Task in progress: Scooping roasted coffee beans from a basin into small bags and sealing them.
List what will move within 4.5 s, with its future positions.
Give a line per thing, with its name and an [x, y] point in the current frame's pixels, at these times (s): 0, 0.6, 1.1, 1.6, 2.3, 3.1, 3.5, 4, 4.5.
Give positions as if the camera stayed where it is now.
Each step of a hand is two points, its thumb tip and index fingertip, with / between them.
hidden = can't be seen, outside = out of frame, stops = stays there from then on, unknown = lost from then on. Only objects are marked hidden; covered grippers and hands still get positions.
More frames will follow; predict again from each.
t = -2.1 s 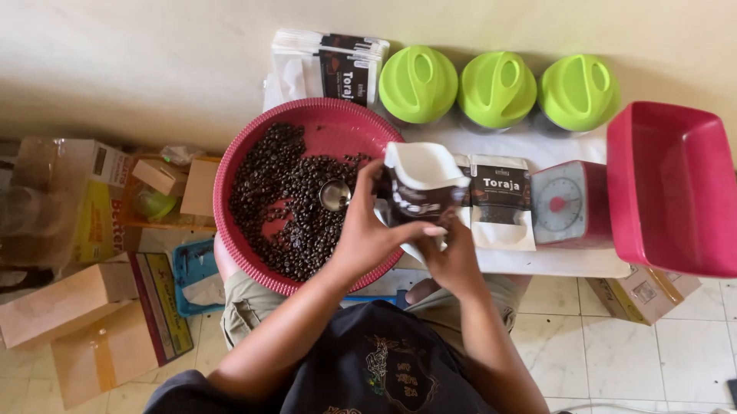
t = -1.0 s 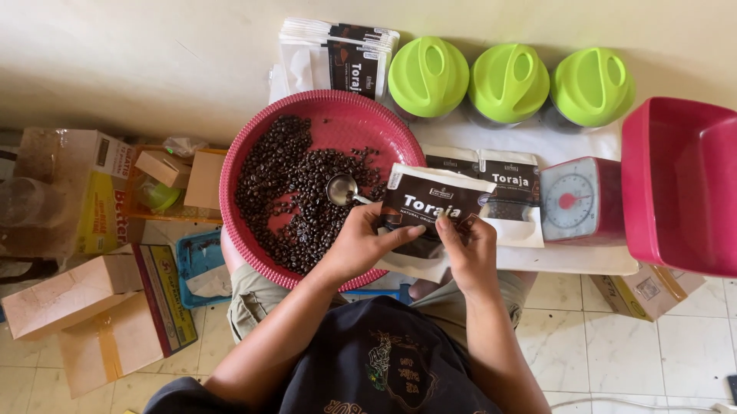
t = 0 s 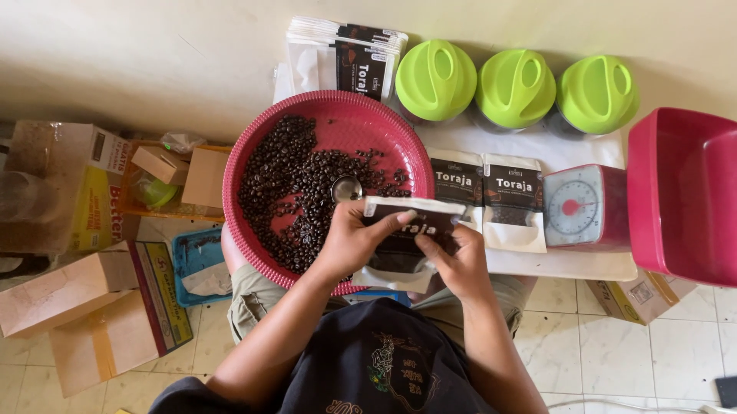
black and white Toraja coffee pouch: [405, 241] [419, 252] [417, 258] [413, 249] [413, 251] [412, 251] [419, 260] [407, 253] [406, 248]
left hand: [413, 215]/[409, 214] [423, 234]/[425, 235] [426, 248]/[421, 242] [419, 241]/[412, 238] [402, 245]/[394, 245] [393, 245]/[386, 243] [405, 254]/[396, 254] [408, 248]/[394, 246] [396, 235]/[382, 237]
right hand: [411, 235]/[418, 254] [430, 233]/[429, 233] [425, 239]/[428, 243] [428, 236]/[431, 238] [443, 244]/[443, 242] [443, 244]/[449, 246] [421, 252]/[426, 254] [412, 240]/[419, 242] [437, 227]/[426, 233]

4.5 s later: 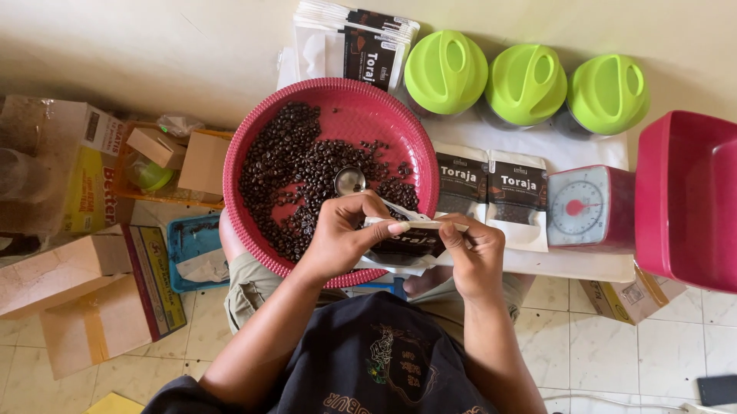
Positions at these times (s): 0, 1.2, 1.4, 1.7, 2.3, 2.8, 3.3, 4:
black and white Toraja coffee pouch: [412, 241] [412, 254] [413, 247] [413, 249] [414, 257] [418, 259] [417, 259] [403, 244]
left hand: [403, 229]/[389, 230] [421, 239]/[415, 242] [416, 237]/[411, 238] [415, 240]/[409, 243] [425, 250]/[420, 249] [422, 242]/[419, 246] [415, 242]/[401, 242] [395, 235]/[385, 234]
right hand: [444, 222]/[432, 227] [451, 230]/[449, 231] [449, 227]/[449, 228] [446, 237]/[452, 226] [433, 244]/[430, 247] [434, 239]/[429, 246] [423, 246]/[424, 251] [436, 235]/[437, 235]

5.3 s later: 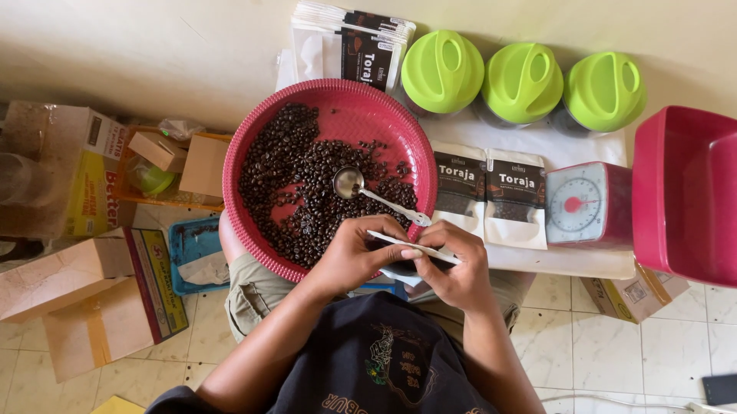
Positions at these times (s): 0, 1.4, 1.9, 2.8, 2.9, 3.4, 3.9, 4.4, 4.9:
black and white Toraja coffee pouch: [408, 258] [407, 247] [414, 252] [411, 260] [410, 260] [407, 250] [402, 242] [411, 210] [405, 209]
left hand: [417, 255]/[411, 248] [388, 238]/[377, 236] [397, 243]/[386, 241] [418, 254]/[412, 249] [419, 252]/[412, 248] [407, 239]/[404, 237] [399, 221]/[399, 220] [424, 247]/[412, 234] [410, 235]/[402, 234]
right hand: [409, 248]/[417, 252] [441, 243]/[440, 249] [449, 237]/[440, 241] [414, 246]/[415, 253] [416, 244]/[414, 249] [440, 239]/[430, 238] [413, 250]/[418, 225] [417, 232]/[422, 225] [400, 239]/[401, 236]

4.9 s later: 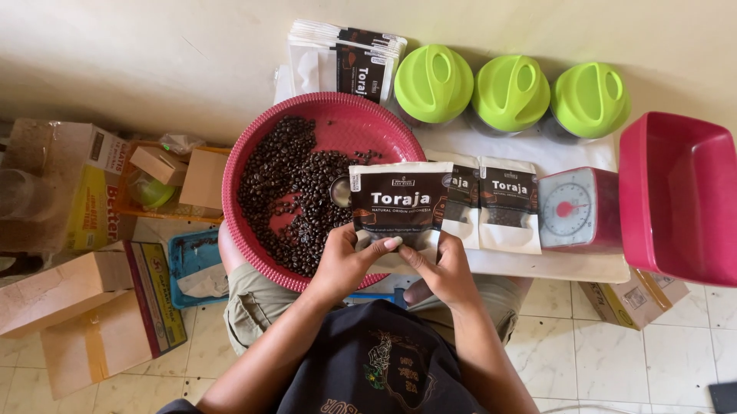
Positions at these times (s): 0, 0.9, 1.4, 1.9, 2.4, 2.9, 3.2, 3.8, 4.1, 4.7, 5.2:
black and white Toraja coffee pouch: [398, 214] [391, 211] [394, 214] [394, 218] [395, 211] [397, 216] [396, 215] [386, 216] [377, 207] [512, 209] [505, 202]
left hand: [403, 239]/[396, 239] [397, 235]/[392, 234] [399, 235]/[392, 231] [395, 231]/[388, 231] [399, 233]/[391, 228] [397, 230]/[390, 228] [400, 227]/[391, 227] [395, 226]/[386, 226] [389, 226]/[378, 217] [340, 198]/[340, 195] [333, 197]/[336, 197]
right hand: [393, 243]/[395, 240] [393, 239]/[397, 240] [401, 239]/[403, 243] [395, 242]/[402, 243] [407, 228]/[403, 236] [405, 227]/[404, 229] [401, 229]/[401, 233] [392, 234]/[394, 238] [399, 232]/[401, 228] [534, 247]/[567, 242] [466, 229]/[476, 210]

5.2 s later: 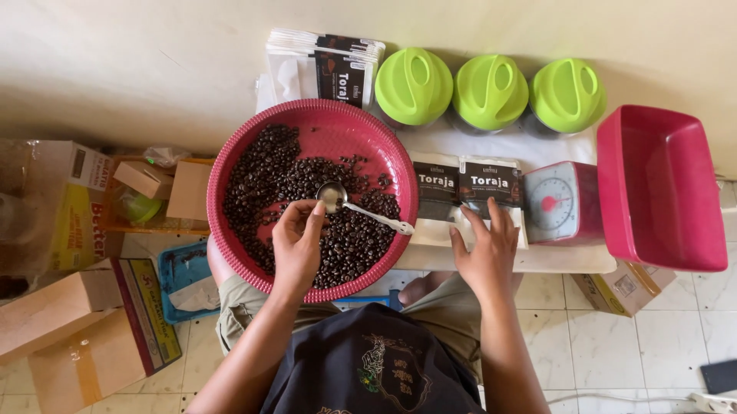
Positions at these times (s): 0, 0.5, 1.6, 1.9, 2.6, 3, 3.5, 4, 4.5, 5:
metal spoon: [360, 210] [360, 210] [341, 207] [327, 203] [333, 154] [282, 149] [316, 221] [355, 213] [333, 225] [339, 203]
left hand: [320, 205]/[322, 205] [297, 211]/[300, 213] [299, 250]/[274, 209] [300, 248]/[273, 207] [288, 241]/[266, 206] [288, 240]/[261, 203] [291, 242]/[257, 199] [291, 243]/[269, 204] stops
right hand: [455, 229]/[463, 210] [469, 233]/[470, 216] [358, 221]/[362, 223] [351, 213]/[340, 210] [355, 170]/[343, 166] [308, 168]/[291, 165] [362, 231]/[334, 239] [385, 218]/[376, 210] [358, 227]/[348, 225] [366, 207]/[358, 206]

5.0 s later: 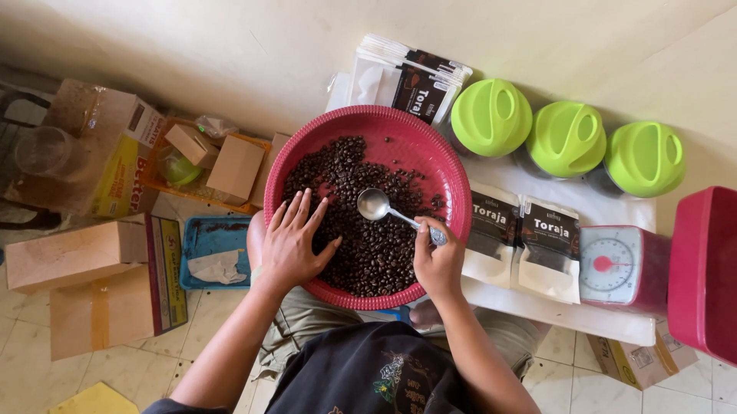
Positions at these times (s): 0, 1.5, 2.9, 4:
metal spoon: [398, 216] [448, 208] [436, 231] [437, 234]
left hand: [339, 245]/[326, 200] [370, 238]/[351, 208] [373, 246]/[369, 208] [378, 248]/[372, 211]
right hand: [423, 226]/[415, 223] [465, 224]/[458, 218] [469, 234]/[457, 234] [469, 235]/[456, 235]

